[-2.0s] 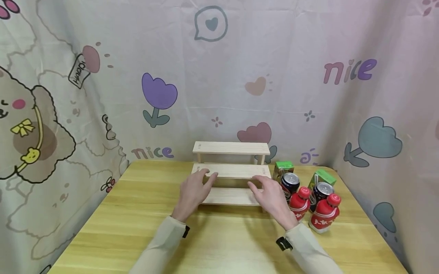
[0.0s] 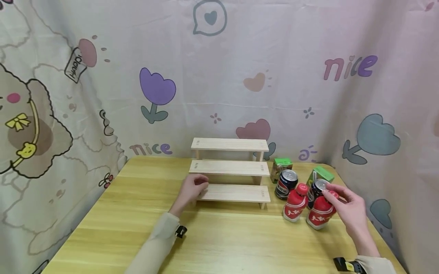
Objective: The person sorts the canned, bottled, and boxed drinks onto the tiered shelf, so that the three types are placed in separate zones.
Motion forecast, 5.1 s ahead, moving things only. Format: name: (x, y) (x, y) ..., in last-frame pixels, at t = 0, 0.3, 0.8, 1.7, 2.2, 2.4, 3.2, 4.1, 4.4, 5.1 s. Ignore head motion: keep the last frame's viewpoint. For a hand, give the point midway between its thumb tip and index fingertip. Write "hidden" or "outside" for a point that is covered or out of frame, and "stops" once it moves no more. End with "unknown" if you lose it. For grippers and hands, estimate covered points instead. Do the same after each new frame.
red drink bottle: (322, 211) (322, 211) (322, 211) (317, 206) (317, 205) (317, 203) (316, 203) (326, 185) (329, 177) (315, 159)
left hand: (204, 184) (193, 189) (189, 191) stops
right hand: (325, 189) (322, 194) (324, 200) (322, 206) (323, 207) (325, 205) (324, 203) (336, 183) (339, 173) (326, 154)

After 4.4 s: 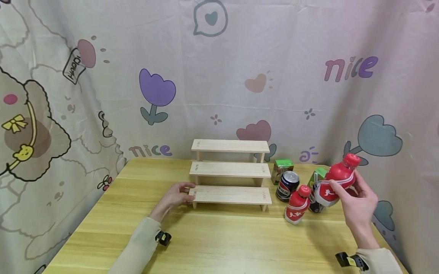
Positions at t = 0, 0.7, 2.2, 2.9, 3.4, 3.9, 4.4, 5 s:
red drink bottle: (338, 180) (325, 162) (257, 154) (241, 145) (233, 139) (229, 134) (224, 129) (222, 128)
right hand: (342, 175) (328, 156) (254, 148) (237, 139) (229, 133) (224, 128) (219, 124) (217, 122)

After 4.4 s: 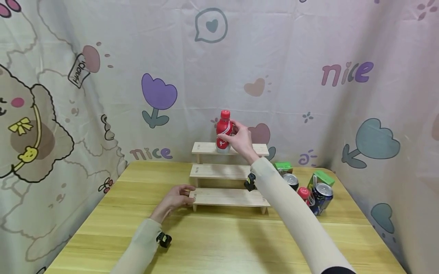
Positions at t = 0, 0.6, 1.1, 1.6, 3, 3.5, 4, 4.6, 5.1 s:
right hand: (219, 127) (217, 124) (216, 125) (216, 124) (233, 136) (249, 148) (271, 160) (287, 172) (288, 184)

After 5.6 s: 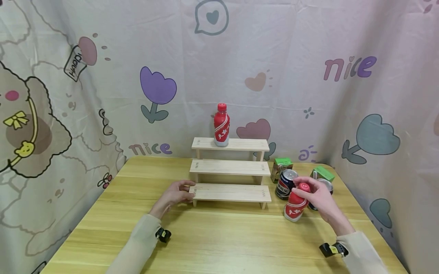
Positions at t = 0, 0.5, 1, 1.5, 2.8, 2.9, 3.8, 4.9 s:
red drink bottle: (296, 203) (296, 203) (296, 203) (296, 203) (284, 190) (283, 188) (269, 175) (255, 155)
right hand: (292, 186) (293, 193) (294, 198) (295, 199) (285, 184) (284, 182) (267, 168) (251, 147)

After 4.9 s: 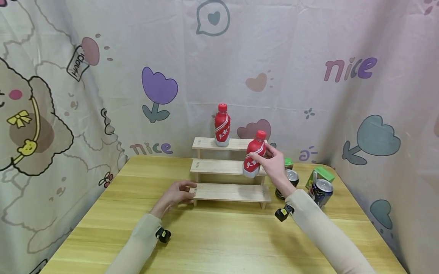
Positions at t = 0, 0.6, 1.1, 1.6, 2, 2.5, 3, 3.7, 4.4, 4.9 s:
red drink bottle: (255, 155) (247, 142) (245, 134) (244, 130) (243, 126) (242, 125) (239, 126) stops
right hand: (252, 148) (244, 135) (242, 127) (240, 122) (240, 119) (238, 118) (235, 119) (234, 119) (242, 122) (247, 132)

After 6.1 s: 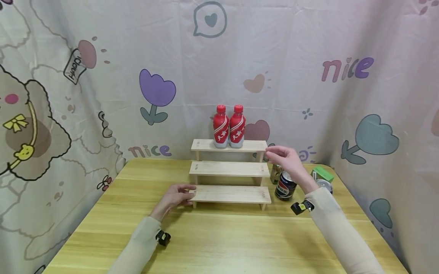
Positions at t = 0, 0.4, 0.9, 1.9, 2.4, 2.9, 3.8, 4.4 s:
right hand: (263, 152) (273, 156) (288, 161) (316, 169) (324, 174) (323, 181) (319, 189) (318, 189)

